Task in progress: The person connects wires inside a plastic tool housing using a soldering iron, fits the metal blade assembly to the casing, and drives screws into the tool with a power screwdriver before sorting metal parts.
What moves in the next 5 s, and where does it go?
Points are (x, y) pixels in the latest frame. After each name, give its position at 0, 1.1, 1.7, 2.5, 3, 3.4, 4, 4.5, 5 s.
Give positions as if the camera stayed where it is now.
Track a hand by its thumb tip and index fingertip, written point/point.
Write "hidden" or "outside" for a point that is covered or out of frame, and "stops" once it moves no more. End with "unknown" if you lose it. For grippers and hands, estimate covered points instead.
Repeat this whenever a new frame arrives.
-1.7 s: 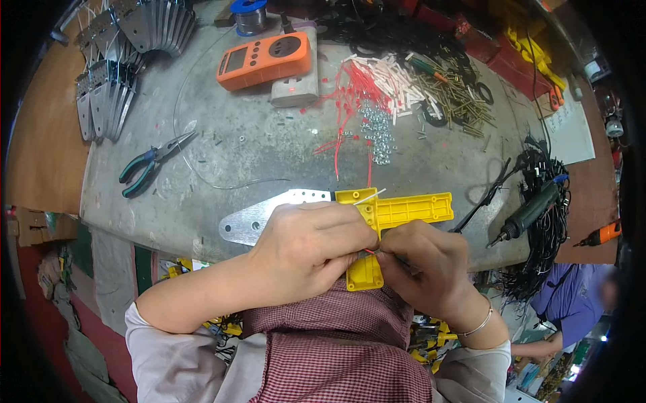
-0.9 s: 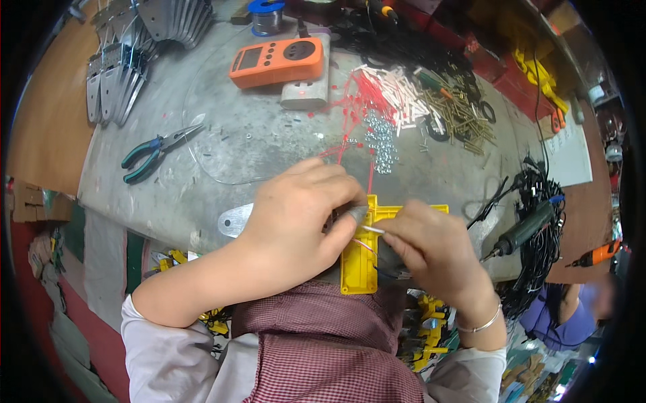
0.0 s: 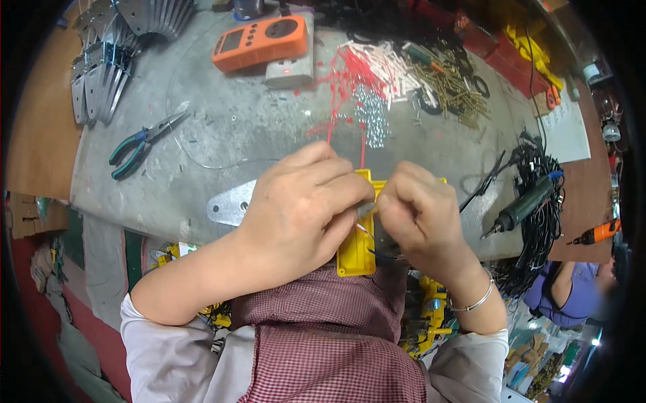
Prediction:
black and orange soldering iron: outside outside outside outside outside outside (530, 184) (496, 194) (496, 191)
black power cord: (474, 193) (476, 191) (474, 190) (476, 189) (463, 221) stops
thin solder wire: (202, 165) (202, 165) (202, 165) (202, 165) (169, 126) (185, 126) (231, 128) (212, 130) (210, 125)
left hand: (339, 210)/(359, 194) (347, 217)/(361, 201) (345, 218)/(358, 205) (346, 223)/(359, 213) (248, 161)/(255, 144) (273, 187)/(283, 165) (315, 209)/(352, 194) (325, 213)/(352, 202) (333, 214)/(354, 205)
right hand: (381, 204)/(392, 205) (378, 218)/(382, 212) (376, 223)/(383, 202) (380, 223)/(386, 208) (431, 179)/(427, 162) (371, 19)/outside (584, 158)/(555, 146) (549, 159)/(525, 152) (547, 155)/(522, 152)

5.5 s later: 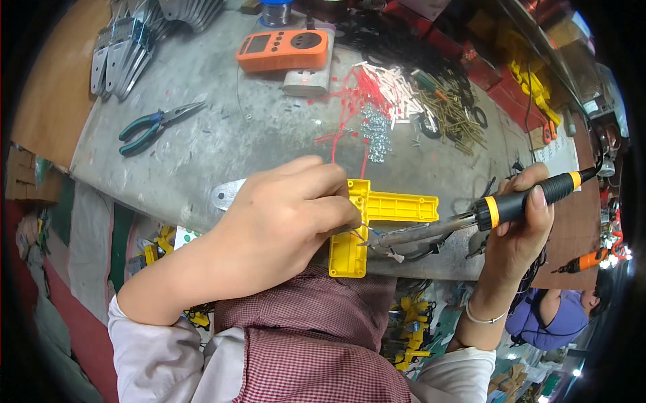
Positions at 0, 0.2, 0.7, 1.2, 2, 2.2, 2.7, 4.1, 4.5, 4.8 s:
yellow tool housing with metal blade: (351, 227) (351, 227) (351, 227) (351, 227) (346, 212) (351, 207) (349, 211) (354, 224) (350, 211) (359, 210)
black and orange soldering iron: (488, 213) (486, 210) (481, 210) (516, 163) (403, 15) stops
black power cord: (454, 230) (454, 230) (454, 230) (454, 230) (485, 199) (491, 211) (480, 223) (473, 210) (477, 185) (477, 185)
left hand: (323, 228)/(352, 215) (325, 229)/(354, 219) (330, 232)/(352, 224) (324, 238)/(349, 219) (326, 240)/(348, 229) (334, 230)/(353, 222) (326, 235)/(345, 227) (343, 211)/(355, 204) (339, 237)/(340, 225) (331, 217)/(343, 212)
right hand: (540, 190)/(518, 185) (538, 186)/(516, 180) (533, 184)/(511, 180) (551, 154)/(534, 148) (390, 241)/(393, 220) (380, 260)/(388, 250) (374, 239)/(378, 237) (370, 259)/(379, 253) (429, 183)/(426, 176) (437, 84)/(433, 66)

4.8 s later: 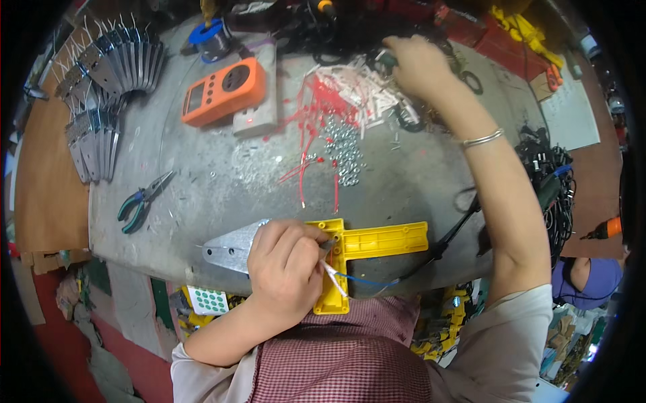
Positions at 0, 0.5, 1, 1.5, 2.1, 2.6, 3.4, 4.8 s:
yellow tool housing with metal blade: (331, 247) (327, 250) (328, 251) (299, 205) (317, 246) (326, 243) (314, 239) (306, 240)
green-handled screwdriver: (390, 60) (434, 207) (372, 229) (379, 134) (379, 85) stops
black power cord: (454, 230) (454, 230) (454, 230) (454, 230) (454, 230) (467, 207) (475, 202) (473, 195)
left hand: (309, 255)/(313, 256) (314, 262)/(310, 260) (315, 259)/(322, 240) (418, 289)/(442, 252) (343, 313)/(345, 271) (344, 303)/(341, 274) (321, 281)/(351, 250) (319, 299)/(348, 252)
right hand: (401, 62)/(390, 43) (530, 185)/(457, 245) (406, 190)/(381, 263) (342, 115)/(346, 121) (382, 231)/(363, 213) (372, 265)/(350, 250) (429, 236)/(425, 224) (538, 80)/(545, 56)

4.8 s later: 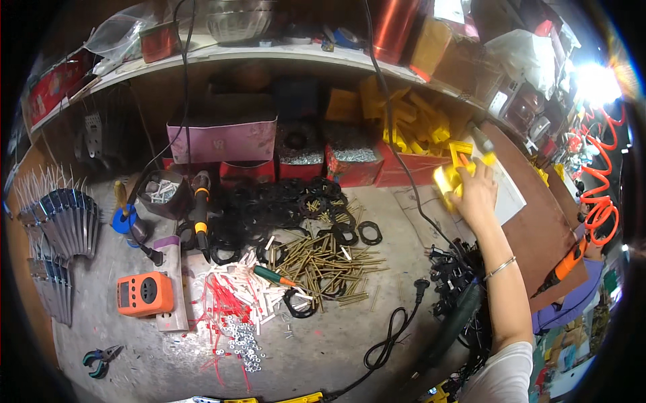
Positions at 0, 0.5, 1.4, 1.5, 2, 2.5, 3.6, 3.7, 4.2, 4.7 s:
yellow plastic housing cover: hidden hidden hidden hidden hidden hidden (533, 177) (532, 242) (379, 396) outside
yellow plastic housing cover: (456, 179) (431, 218) stops
right hand: (455, 189)/(459, 159) (392, 115)/(406, 104) (357, 130)/(361, 122) (357, 121)/(356, 113) (400, 129)/(410, 118) (399, 140)/(406, 132) (528, 194)/(519, 181) (501, 258)/(481, 237) (326, 389)/(329, 377) outside/(279, 391)

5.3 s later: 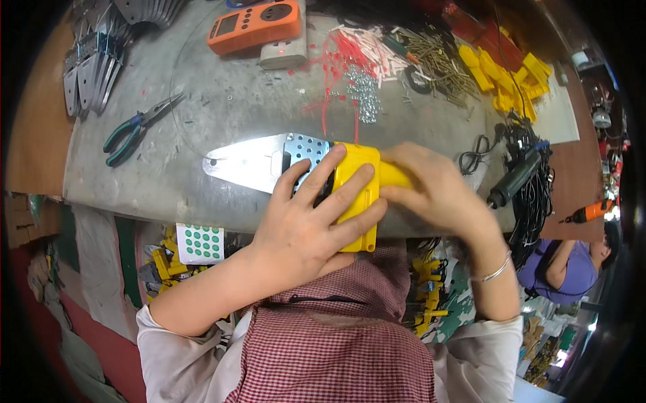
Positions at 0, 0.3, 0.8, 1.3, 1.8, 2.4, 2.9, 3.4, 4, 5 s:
yellow tool housing with metal blade: (328, 176) (325, 161) (321, 159) (306, 158) (308, 150) (309, 151) (315, 156) (305, 155) (312, 176) (340, 199)
yellow plastic housing cover: (361, 186) (358, 177) (359, 173) (339, 175) (338, 171) (333, 174) (340, 172) (336, 162) (349, 189) (375, 203)
left hand: (341, 257)/(379, 208) (351, 245)/(378, 193) (337, 220)/(386, 179) (332, 220)/(370, 182) (327, 213)/(357, 216) (313, 207)/(343, 220) (315, 235)/(344, 238) (324, 242)/(347, 241) (333, 261)/(354, 227) (373, 262)/(388, 245)
right hand: (387, 189)/(388, 160) (392, 147)/(398, 146) (391, 144)/(388, 142) (375, 138)/(377, 146) (372, 151)/(372, 155) (371, 157)/(368, 148) (367, 151)/(369, 156) (367, 149)/(367, 154) (414, 102)/(413, 88) (380, 156)/(373, 153)

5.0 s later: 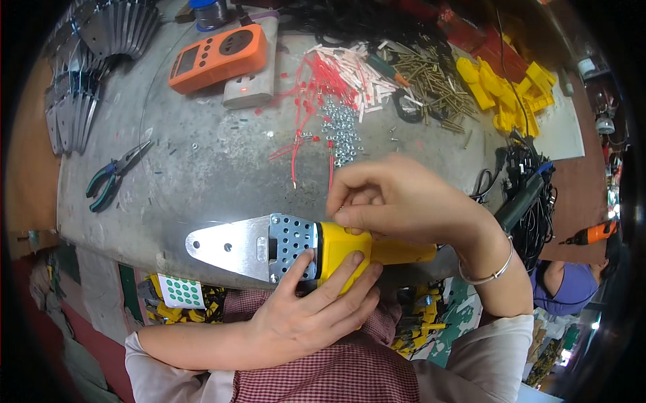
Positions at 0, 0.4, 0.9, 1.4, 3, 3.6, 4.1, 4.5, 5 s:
yellow tool housing with metal blade: (315, 250) (312, 251) (296, 248) (304, 252) (305, 237) (312, 235) (313, 233) (316, 231) (305, 240)
yellow plastic housing cover: (351, 254) (349, 256) (337, 252) (344, 254) (350, 244) (355, 247) (357, 248) (359, 244) (345, 245)
left hand: (348, 314)/(363, 299) (345, 311)/(363, 299) (336, 310)/(357, 297) (337, 310)/(360, 297) (317, 292)/(359, 281) (327, 292)/(363, 280) (324, 297)/(369, 284) (325, 298)/(370, 282) (323, 317)/(356, 286)
right hand: (351, 217)/(345, 212) (355, 224)/(353, 217) (433, 252)/(422, 238) (417, 246)/(417, 236) (401, 117)/(402, 106) (366, 326)/(370, 328) (352, 328)/(351, 326) (351, 325)/(347, 323) (405, 255)/(420, 262)

